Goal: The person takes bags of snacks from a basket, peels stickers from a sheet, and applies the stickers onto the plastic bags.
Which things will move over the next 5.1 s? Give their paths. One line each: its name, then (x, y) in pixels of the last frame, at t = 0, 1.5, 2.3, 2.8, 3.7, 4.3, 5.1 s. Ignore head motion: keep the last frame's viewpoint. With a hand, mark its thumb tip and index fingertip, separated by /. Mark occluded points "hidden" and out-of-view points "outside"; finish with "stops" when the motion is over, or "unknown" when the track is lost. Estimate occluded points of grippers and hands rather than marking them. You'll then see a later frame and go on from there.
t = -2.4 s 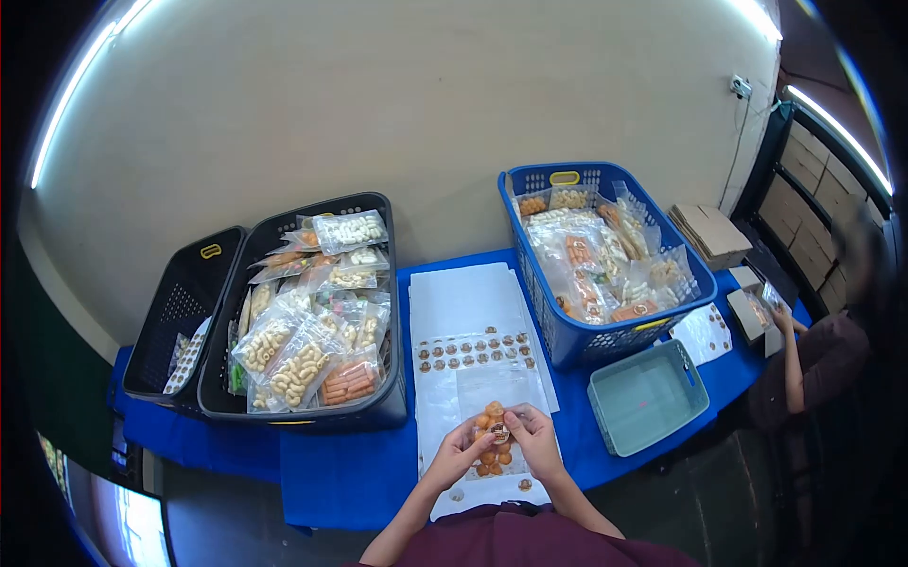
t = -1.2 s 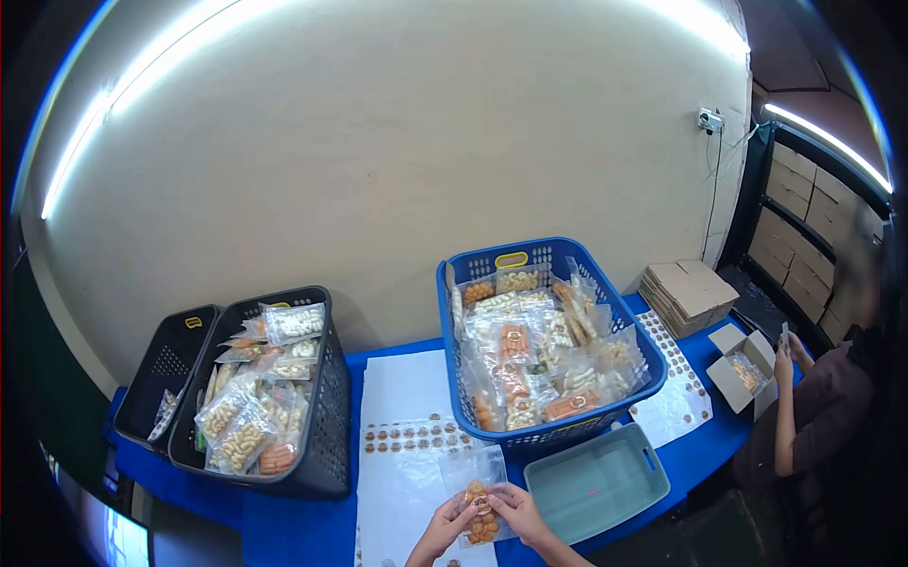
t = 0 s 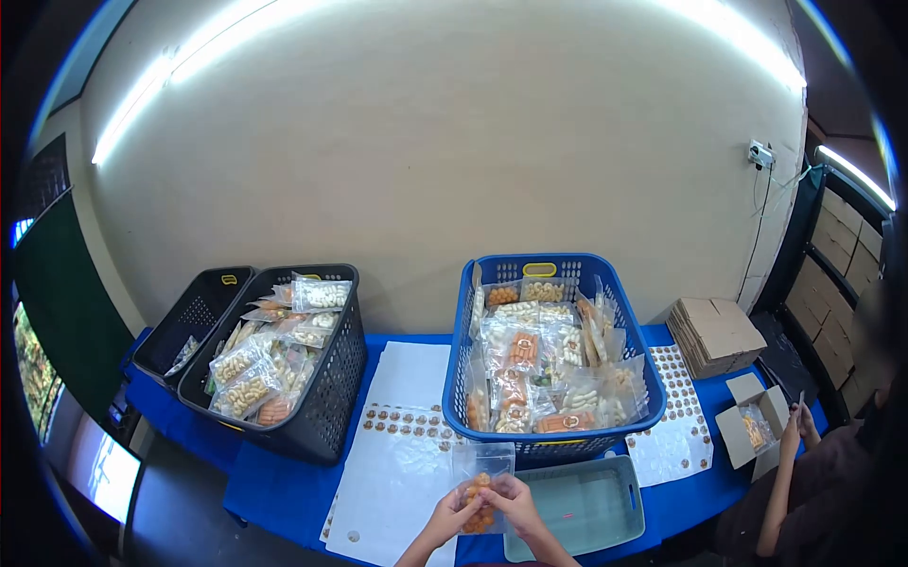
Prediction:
bag of round orange snacks: (480, 499) (462, 511) (394, 468) (466, 508) (392, 465) (383, 499) (557, 417)
left hand: (481, 501)/(481, 486) (468, 490)/(471, 490) (380, 433)/(391, 444) (468, 473)/(481, 480) (358, 430)/(368, 445) (319, 468)/(325, 464) (244, 435)/(246, 430)
right hand: (485, 490)/(487, 487) (476, 489)/(486, 488) (493, 490)/(497, 482) (501, 489)/(503, 487) (467, 518)/(475, 501) (372, 532)/(369, 509) (498, 510)/(502, 503)

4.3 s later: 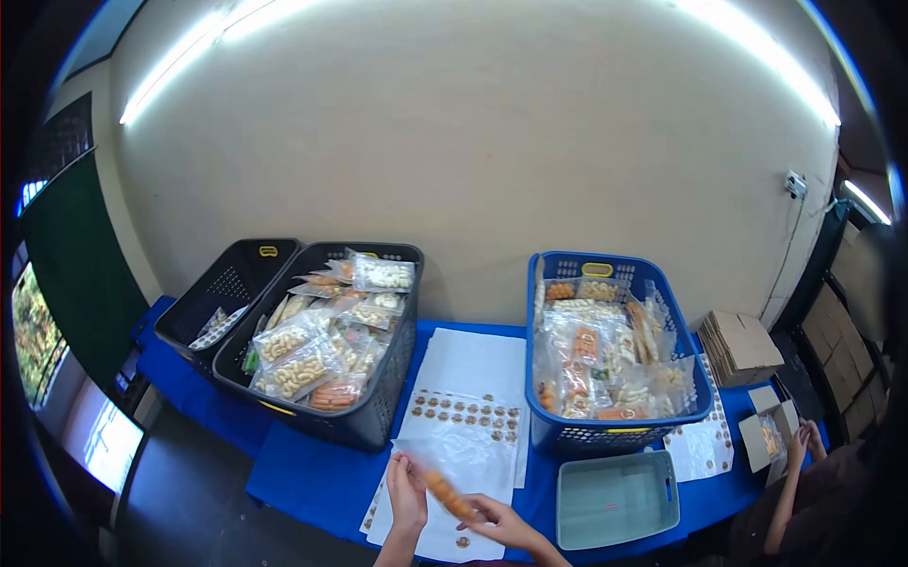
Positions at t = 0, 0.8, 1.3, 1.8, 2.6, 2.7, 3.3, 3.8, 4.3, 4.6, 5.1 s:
bag of round orange snacks: (444, 489) (625, 410) stops
bag of multicoloured candies: hidden hidden hidden hidden (367, 300) (428, 386) (418, 487) (311, 359) (329, 351) (327, 357) (313, 350)
round brown logo sticker: hidden hidden hidden hidden hidden hidden (496, 434) (496, 434) (496, 434) (496, 432) (486, 452)
left hand: (403, 458)/(408, 453) (315, 423)/(317, 417) (351, 306)/(352, 299) unknown
right hand: (464, 523)/(458, 499) (586, 492)/(587, 486) (505, 545)/(531, 528) unknown

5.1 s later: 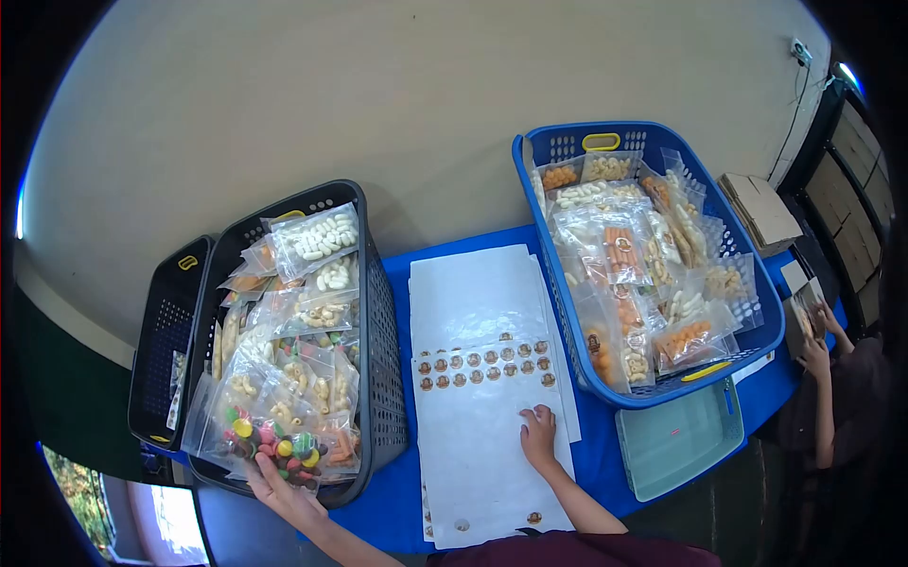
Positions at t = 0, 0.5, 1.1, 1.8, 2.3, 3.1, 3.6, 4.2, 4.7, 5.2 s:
bag of multicoloured candies: (264, 437) (263, 446) (481, 553) outside (594, 555) (715, 518) (674, 501) (653, 507) (660, 519) (657, 525)
round brown logo sticker: (528, 414) (528, 446) (490, 566) outside (592, 554) (708, 517) hidden hidden (660, 522) (653, 524)
left hand: (258, 456)/(257, 442) (265, 466)/(264, 447) (465, 562)/(478, 542) outside/(496, 560) (596, 563)/(593, 543) (713, 529)/(706, 502) (672, 516)/(666, 501) (655, 517)/(646, 506) (661, 529)/(651, 510) (667, 538)/(662, 517)
right hand: (528, 425)/(525, 413) (538, 453)/(538, 445) outside/(509, 562) outside/(548, 566) outside/(607, 550) (728, 512)/(719, 501) (681, 509)/(675, 490) (663, 512)/(650, 510) (665, 531)/(654, 520) (663, 528)/(651, 523)

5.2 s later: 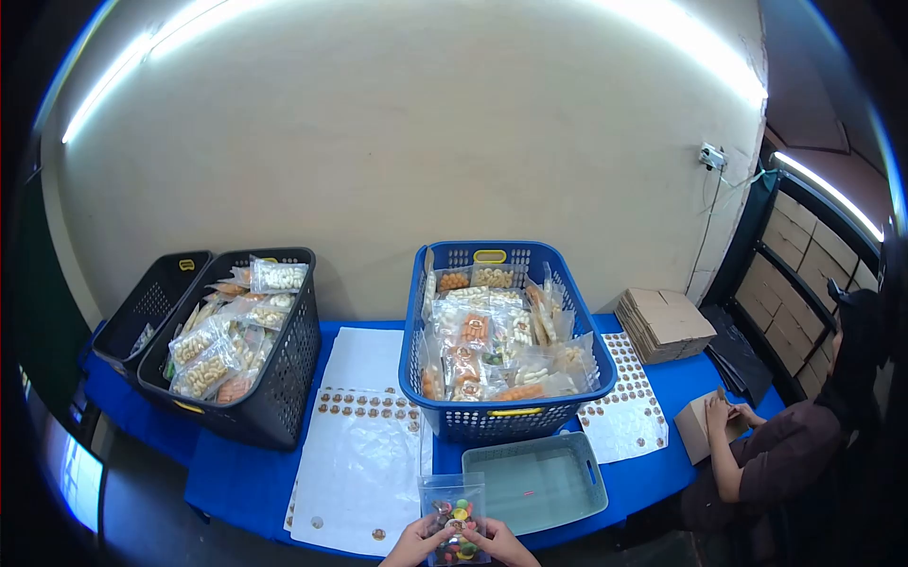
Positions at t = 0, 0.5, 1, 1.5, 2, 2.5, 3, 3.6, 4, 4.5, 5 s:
bag of multicoloured candies: (454, 523) (444, 509) (399, 513) (381, 528) (354, 552) outside (245, 486) (338, 512) (413, 521) (419, 476) (445, 495)
round brown logo sticker: (455, 527) (440, 520) hidden hidden hidden hidden hidden hidden hidden hidden (461, 493)
left hand: (457, 531)/(458, 515) (425, 524)/(432, 509) (368, 527)/(380, 513) (358, 529)/(368, 523) (343, 527)/(345, 531) (347, 560)/(349, 558) (218, 458)/(229, 471) outside (380, 507)/(394, 503) (385, 447)/(390, 456) (416, 447)/(426, 446)
right hand: (464, 531)/(456, 528) (446, 524)/(435, 520) (391, 522)/(387, 519) (363, 548)/(364, 543) outside/(389, 560) outside outside outside (419, 542)/(426, 539) (449, 514)/(458, 515) (499, 498)/(488, 500)

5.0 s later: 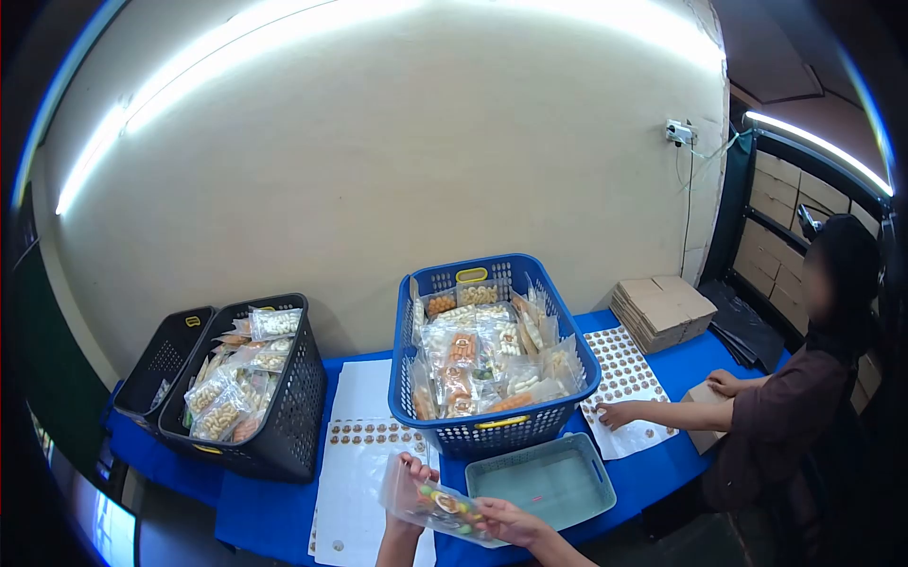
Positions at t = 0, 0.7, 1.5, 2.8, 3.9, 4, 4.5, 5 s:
bag of multicoloured candies: (440, 506) (492, 475) (424, 381) (485, 393) stops
bag of small beige snacks: (267, 360) (267, 360) (267, 360) (267, 360) (252, 349) (227, 341) (222, 349) (210, 375)
left hand: (398, 463)/(407, 461) (496, 498)/(501, 496) (455, 413)/(444, 402) (240, 429)/(238, 424) (228, 351)/(228, 351) (209, 343)/(210, 344) (202, 348)/(201, 343) (245, 366)/(236, 351)
right hand: (483, 505)/(474, 508) (555, 494)/(547, 498) (597, 473)/(594, 474) (391, 517)/(403, 499) (384, 516)/(394, 498) stops

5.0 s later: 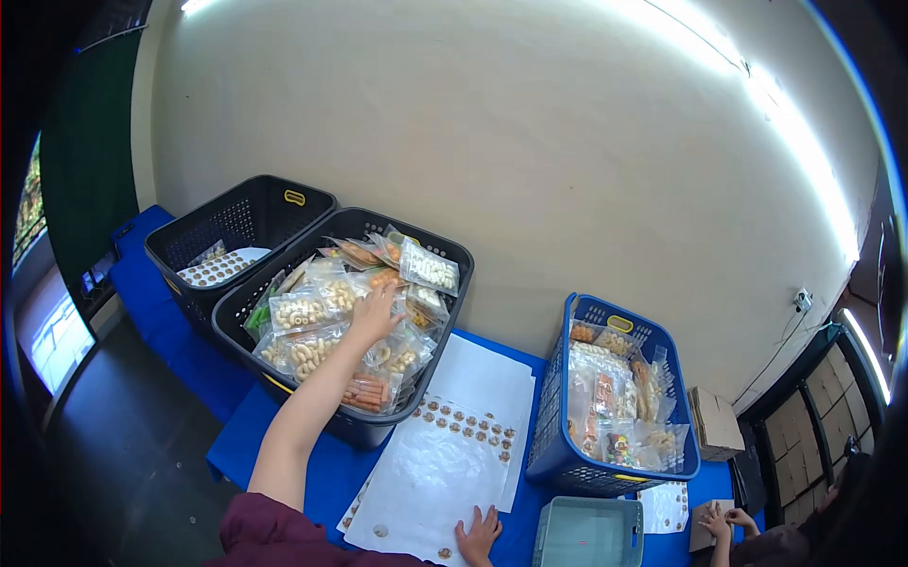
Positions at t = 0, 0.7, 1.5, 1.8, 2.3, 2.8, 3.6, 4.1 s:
bag of white oblong snacks: hidden (447, 292) (387, 364) (364, 336) (359, 338) (348, 346) stops
left hand: (395, 309)/(390, 284) (417, 350)/(431, 327) (382, 390)/(385, 370) (362, 356)/(362, 345) (361, 362)/(357, 351) (350, 368)/(341, 347) stops
right hand: (460, 525)/(480, 510) (478, 514)/(481, 505) (457, 491)/(451, 485) (465, 493)/(467, 491) (419, 430)/(424, 426) (410, 426)/(431, 408) (418, 438)/(442, 417) (416, 439)/(422, 422)

